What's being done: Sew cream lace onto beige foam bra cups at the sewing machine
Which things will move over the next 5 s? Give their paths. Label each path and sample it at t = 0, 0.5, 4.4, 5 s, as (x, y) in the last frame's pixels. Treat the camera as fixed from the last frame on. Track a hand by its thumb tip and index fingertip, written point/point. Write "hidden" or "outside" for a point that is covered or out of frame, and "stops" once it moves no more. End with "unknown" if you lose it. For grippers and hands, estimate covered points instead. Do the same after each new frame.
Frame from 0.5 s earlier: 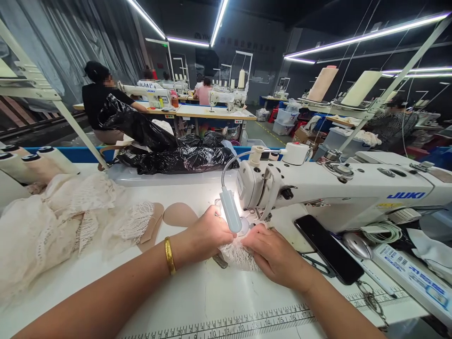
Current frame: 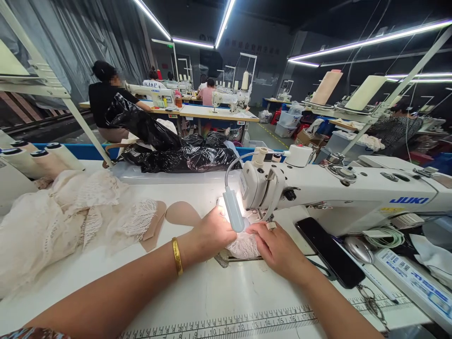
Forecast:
cream lace bra cup piece: (242, 244) (242, 240) (225, 227) (82, 223)
right hand: (265, 235)/(254, 234) (267, 232)/(256, 230) (257, 236)/(251, 241) (253, 247)/(246, 246)

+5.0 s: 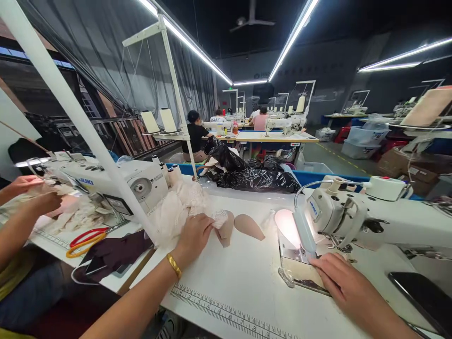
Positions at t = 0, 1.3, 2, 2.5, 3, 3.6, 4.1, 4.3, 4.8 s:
cream lace bra cup piece: hidden (274, 279) (278, 279) (287, 251) (284, 248) (288, 251) (290, 253) (291, 253) (294, 253)
left hand: (216, 222)/(220, 223) (222, 225)/(236, 228) (286, 267)/(287, 266) (279, 251)/(274, 249) (285, 255)/(289, 267) (295, 254)/(292, 264) (301, 255)/(301, 266) (304, 255)/(304, 265) (308, 248)/(309, 255)
right hand: (323, 270)/(313, 267) (297, 260)/(302, 277) (305, 254)/(296, 267) (317, 267)/(310, 266) (316, 262)/(304, 267) (325, 266)/(308, 266) (327, 267)/(309, 267) (326, 267)/(310, 267) (332, 265)/(314, 259)

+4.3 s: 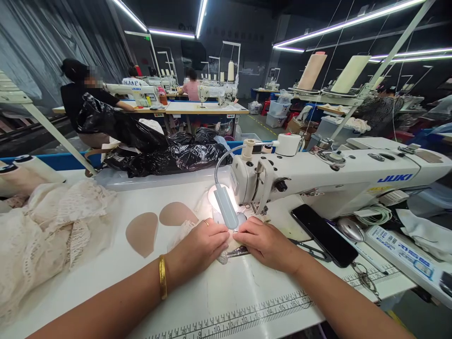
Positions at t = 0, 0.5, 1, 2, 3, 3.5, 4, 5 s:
cream lace bra cup piece: (222, 239) (226, 236) (226, 236) (224, 235) (224, 235) (225, 233) (217, 228) (222, 306)
left hand: (232, 238)/(234, 246) (236, 227)/(238, 233) (236, 226)/(238, 231) (236, 230)/(236, 235) (234, 228)/(237, 229) (231, 223)/(233, 229) (219, 222)/(225, 224) (227, 293)/(234, 266)
right hand: (253, 237)/(241, 243) (258, 231)/(244, 233) (257, 232)/(245, 237) (258, 234)/(247, 239) (256, 234)/(244, 239) (257, 234)/(244, 237) (245, 235)/(239, 232) (250, 304)/(252, 252)

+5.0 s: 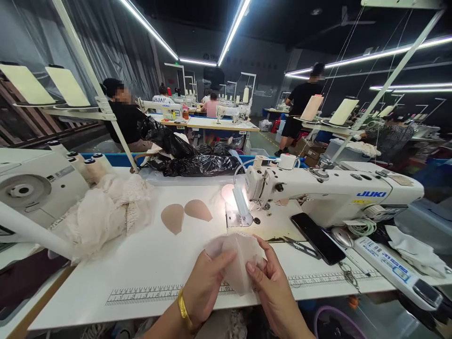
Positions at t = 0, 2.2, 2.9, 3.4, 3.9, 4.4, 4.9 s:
cream lace bra cup piece: (237, 261) (253, 256) (251, 255) (247, 243) (246, 243) (245, 238) (244, 238)
left hand: (242, 246)/(246, 238) (233, 250)/(247, 254) (231, 247)/(243, 251) (236, 235)/(244, 236) unknown
right hand: (256, 258)/(258, 236) (262, 224)/(252, 227) (263, 226)/(251, 227) (265, 225)/(253, 228) (266, 228)/(263, 236) (266, 228)/(251, 226) (266, 229)/(251, 225)

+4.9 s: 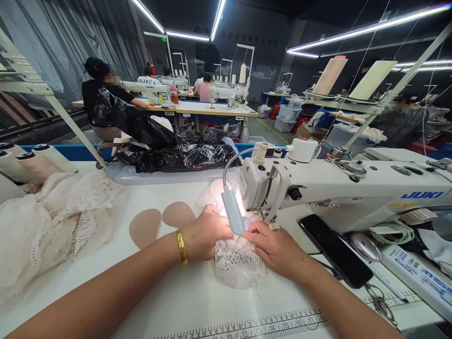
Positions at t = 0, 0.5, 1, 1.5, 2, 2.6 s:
cream lace bra cup piece: (238, 256) (238, 256) (238, 255) (239, 252) (240, 248) (234, 235)
left hand: (214, 243)/(231, 245) (219, 243)/(232, 245) (219, 243)/(234, 246) (218, 242)/(233, 244) (220, 240)/(235, 242) (237, 256)/(230, 243)
right hand: (267, 241)/(247, 237) (265, 242)/(243, 234) (268, 244)/(248, 241) (269, 236)/(255, 232) (269, 229)/(261, 228) (252, 246)/(246, 236)

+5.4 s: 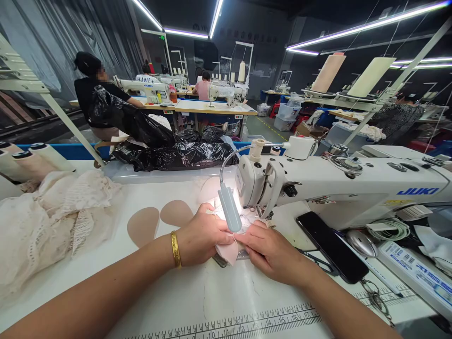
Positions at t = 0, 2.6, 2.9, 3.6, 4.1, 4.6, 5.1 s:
cream lace bra cup piece: (229, 237) (228, 226) (227, 226) (227, 225) (225, 223) (224, 218) (211, 197)
right hand: (255, 245)/(240, 243) (264, 223)/(258, 224) (264, 224)/(259, 224) (263, 227)/(258, 225) (255, 245)/(252, 254) (256, 235)/(248, 238) (255, 230)/(252, 233)

